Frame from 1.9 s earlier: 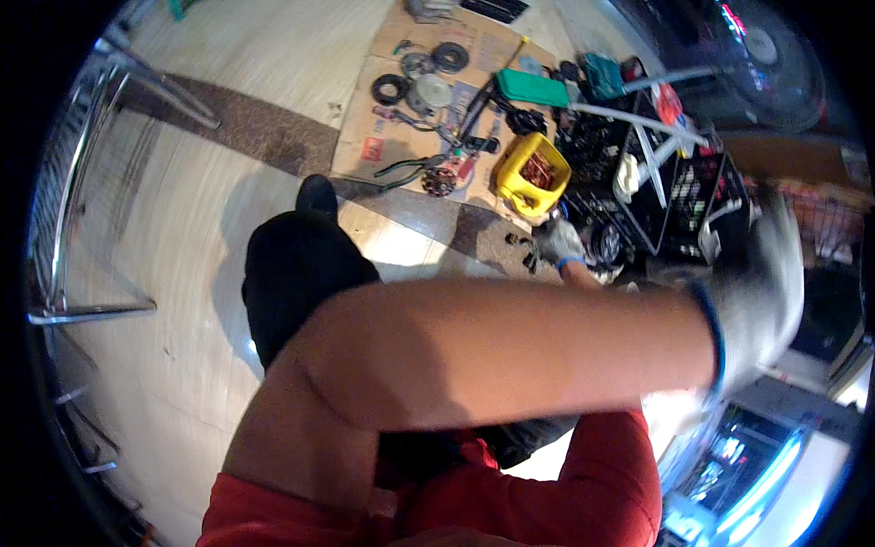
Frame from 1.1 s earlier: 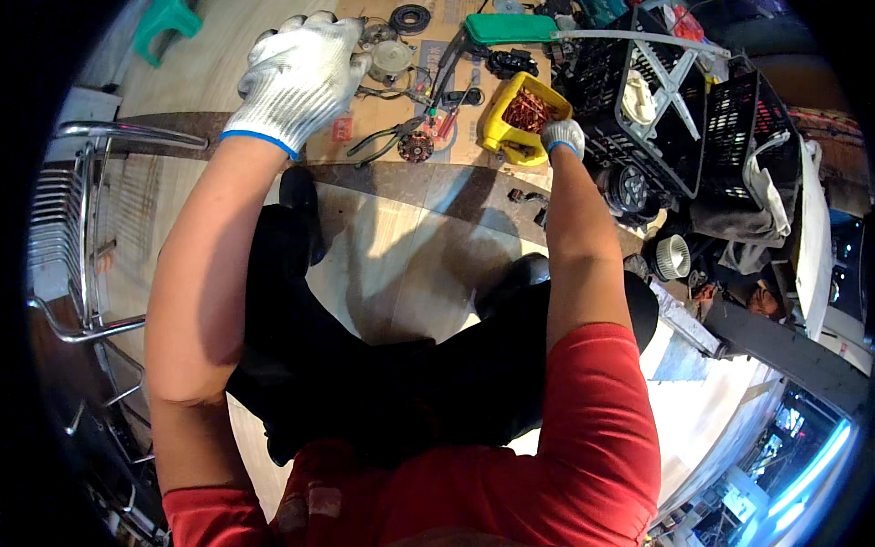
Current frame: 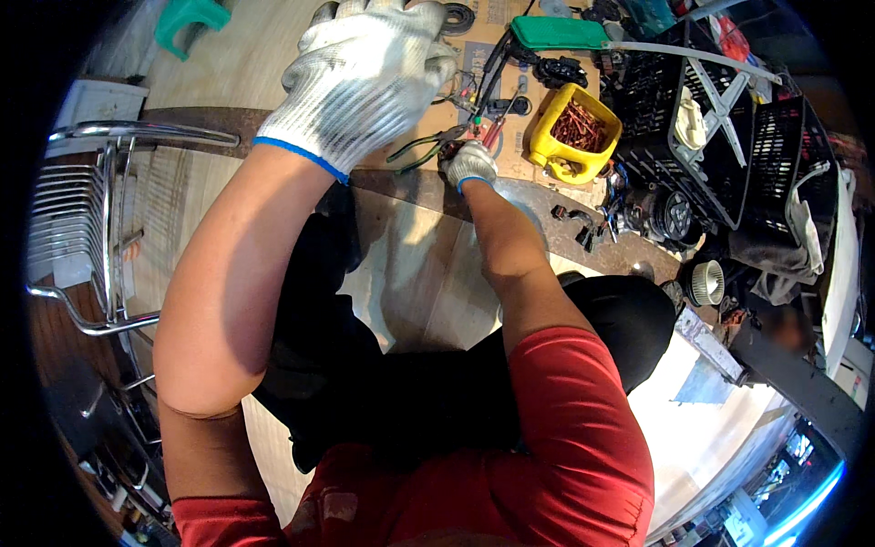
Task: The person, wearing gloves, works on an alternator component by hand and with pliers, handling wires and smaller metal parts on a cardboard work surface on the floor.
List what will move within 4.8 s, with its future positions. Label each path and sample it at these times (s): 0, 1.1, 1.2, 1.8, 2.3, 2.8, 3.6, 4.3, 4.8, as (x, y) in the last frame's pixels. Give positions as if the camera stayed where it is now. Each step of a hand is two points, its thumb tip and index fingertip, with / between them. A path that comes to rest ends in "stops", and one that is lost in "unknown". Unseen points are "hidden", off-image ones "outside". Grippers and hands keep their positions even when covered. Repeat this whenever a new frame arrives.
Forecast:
copper-wound motor rotor: (450, 150) (600, 220) (603, 229) (615, 207) (598, 215) (597, 222) (592, 238) (601, 204) (629, 219)
left hand: (439, 62)/(415, 32) (567, 155)/(556, 90) (548, 152)/(551, 116) (504, 152)/(523, 115) (534, 153)/(519, 126) (520, 146)/(516, 130) (541, 170)/(531, 141) (491, 139)/(477, 120) (528, 167)/(509, 150)
right hand: (445, 156)/(469, 153) (605, 128)/(552, 110) (591, 138)/(541, 121) (599, 134)/(561, 126) (590, 137)/(542, 133) (581, 147)/(545, 142) (590, 142)/(533, 142) (603, 139)/(548, 124) (612, 157)/(570, 135)

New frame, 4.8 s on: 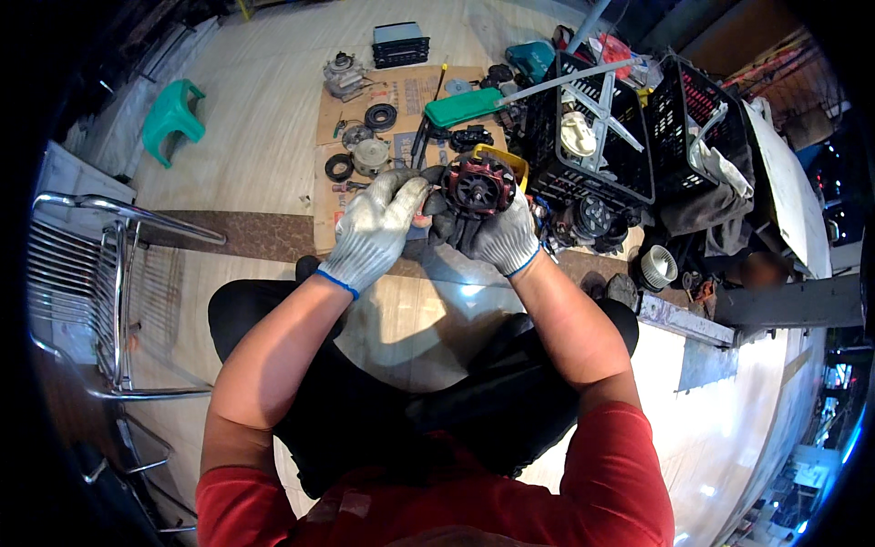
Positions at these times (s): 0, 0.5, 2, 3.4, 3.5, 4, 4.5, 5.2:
copper-wound motor rotor: (480, 185) (478, 186) (445, 185) (442, 169) (440, 166) (452, 180) (486, 180) (489, 184)
left hand: (421, 183)/(415, 184) (415, 195)/(409, 170) (421, 187)/(434, 190) (429, 189)/(432, 169) (426, 188)/(430, 168) (420, 200)/(436, 178) (426, 196)/(453, 178) (411, 186)/(416, 169)
right hand: (485, 168)/(451, 164) (491, 161)/(457, 156) (471, 190)/(458, 146) (458, 183)/(476, 143) (450, 192)/(472, 147) (464, 183)/(459, 150) (512, 149)/(459, 149) (473, 179)/(450, 157)

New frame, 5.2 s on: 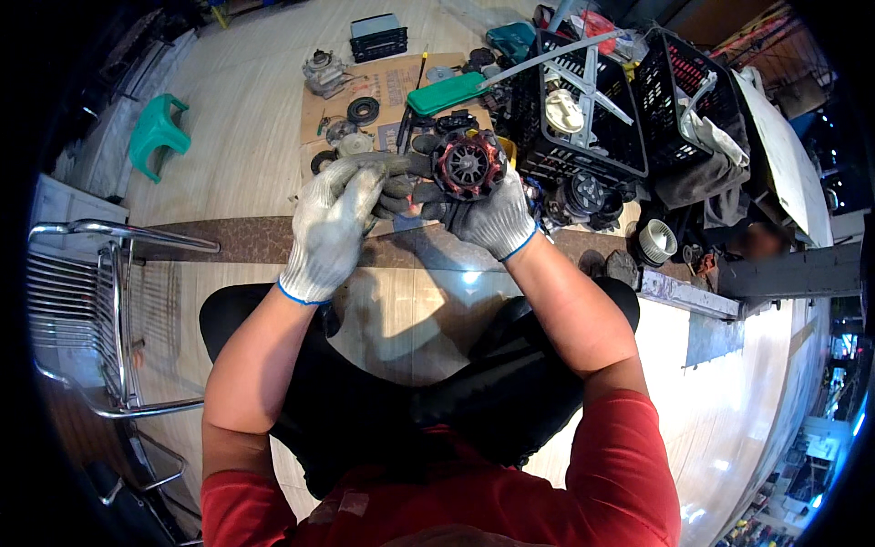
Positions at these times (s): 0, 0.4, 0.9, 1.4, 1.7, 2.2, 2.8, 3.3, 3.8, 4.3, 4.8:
copper-wound motor rotor: (469, 165) (456, 177) (433, 189) (430, 190) (429, 193) (433, 181) stops
left hand: (385, 175)/(391, 157) (410, 196)/(396, 155) (432, 213)/(387, 148) (409, 200)/(410, 199) (409, 183)/(424, 189) (402, 173)/(433, 188) (398, 178)/(429, 193) stops
right hand: (451, 162)/(427, 142) (466, 159)/(424, 162) (420, 204)/(411, 166) (425, 170)/(420, 151) (432, 174)/(418, 153) (459, 167)/(440, 141) (455, 155)/(436, 139) (461, 168)/(443, 132) stops

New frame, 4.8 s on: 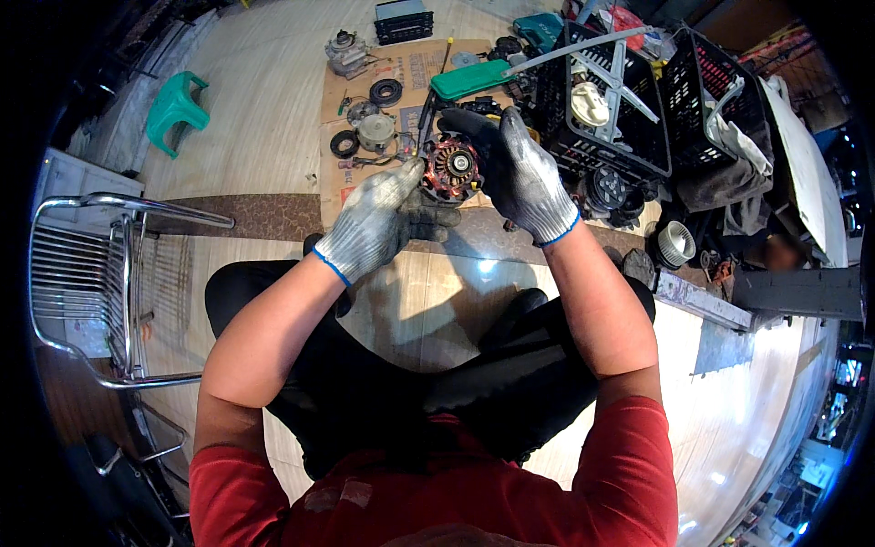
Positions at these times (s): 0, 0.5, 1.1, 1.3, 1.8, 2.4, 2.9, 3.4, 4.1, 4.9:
copper-wound motor rotor: (453, 168) (449, 169) (447, 169) (445, 172) (434, 172) (431, 167) (400, 152) (391, 145) (378, 142) (365, 138)
left hand: (414, 159)/(447, 172) (405, 152)/(446, 168) (411, 155)/(441, 168) (413, 158)/(434, 164) (410, 169)/(425, 157) (404, 148)/(430, 147) (362, 122)/(397, 118) (359, 120)/(404, 116) (351, 125)/(390, 121) (358, 176)/(405, 108)
right hand: (479, 156)/(466, 113) (468, 154)/(459, 112) (513, 112)/(452, 110) (513, 112)/(452, 111) (520, 108)/(445, 110) (510, 110)/(455, 101) (503, 110)/(454, 117) (489, 119)/(445, 129) (416, 191)/(418, 116) (380, 201)/(415, 106)

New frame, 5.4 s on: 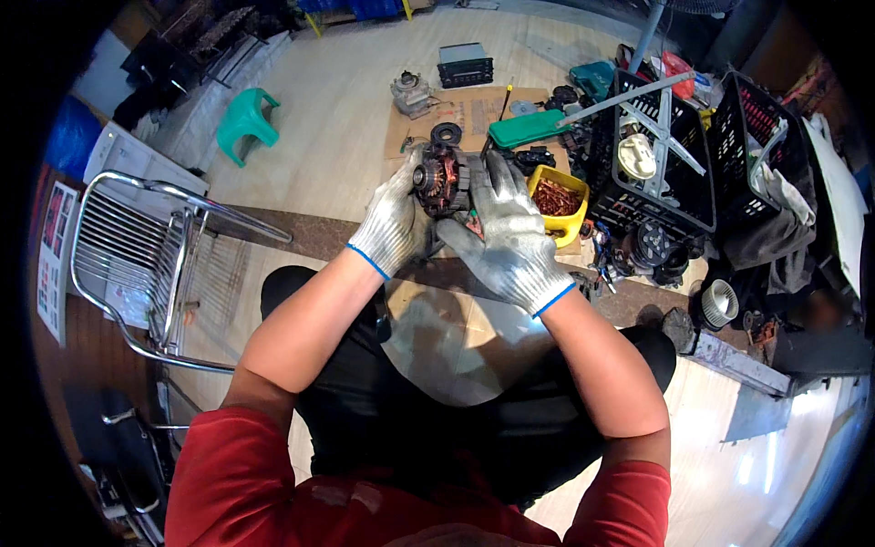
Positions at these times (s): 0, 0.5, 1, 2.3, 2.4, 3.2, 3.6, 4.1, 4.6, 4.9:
copper-wound motor rotor: (440, 179) (431, 173) (439, 172) (422, 151) (426, 149) (464, 159) (444, 151) (431, 143) (435, 148) (437, 147)
yellow-handled pliers: hidden hidden (611, 232) (546, 199) (539, 193) (491, 204) (487, 199) (453, 216) stops
left hand: (414, 151)/(448, 148) (400, 151)/(434, 145) (415, 162)/(423, 148) (390, 136)/(415, 130) (391, 134)/(416, 128) (435, 135)/(452, 132) (414, 133)/(442, 127) (397, 126)/(418, 118) stops
right hand: (442, 224)/(481, 158) (484, 225)/(510, 183) (594, 237)/(602, 227) (558, 200)/(559, 194) (553, 189)/(553, 181) (458, 213)/(470, 190) (474, 216)/(470, 202) (461, 207)/(438, 208) (459, 207)/(444, 202) (463, 197)/(442, 204)

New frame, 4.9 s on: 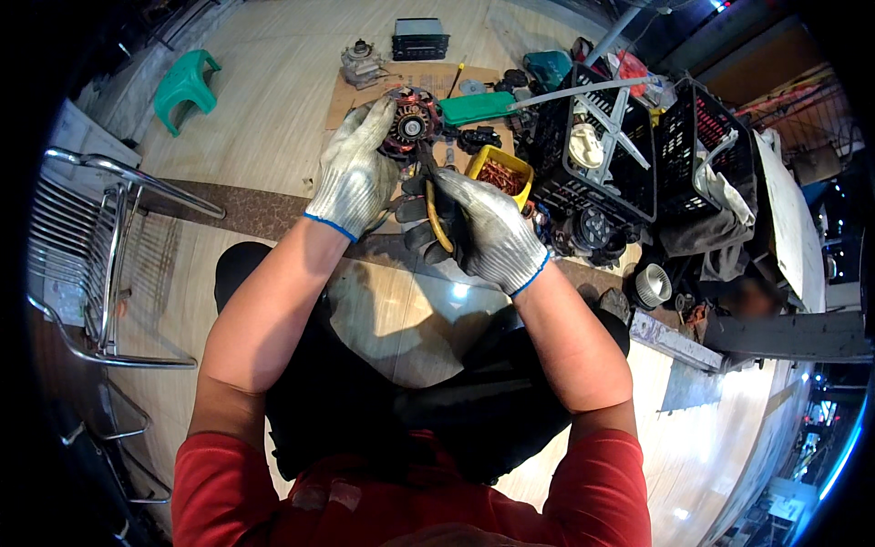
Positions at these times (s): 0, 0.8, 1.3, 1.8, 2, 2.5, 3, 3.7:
copper-wound motor rotor: (410, 123) (422, 127) (405, 127) (401, 128) (406, 129) (399, 128) (362, 128) (354, 151)
yellow-handled pliers: (431, 194) (432, 200) (423, 172) (425, 205) (428, 205) (425, 167) (455, 194) (477, 187)
left hand: (380, 100)/(395, 96) (402, 106)/(409, 101) (378, 104)/(401, 100) (370, 102)/(397, 99) (376, 104)/(396, 101) (373, 102)/(393, 99) (337, 94)/(372, 100) (341, 111)/(357, 106)
right hand: (441, 178)/(415, 183) (435, 180)/(416, 187) (419, 180)/(411, 198) (420, 185)/(409, 188) (423, 187)/(411, 186) (428, 198)/(417, 192) (457, 182)/(437, 194) (480, 214)/(459, 194)

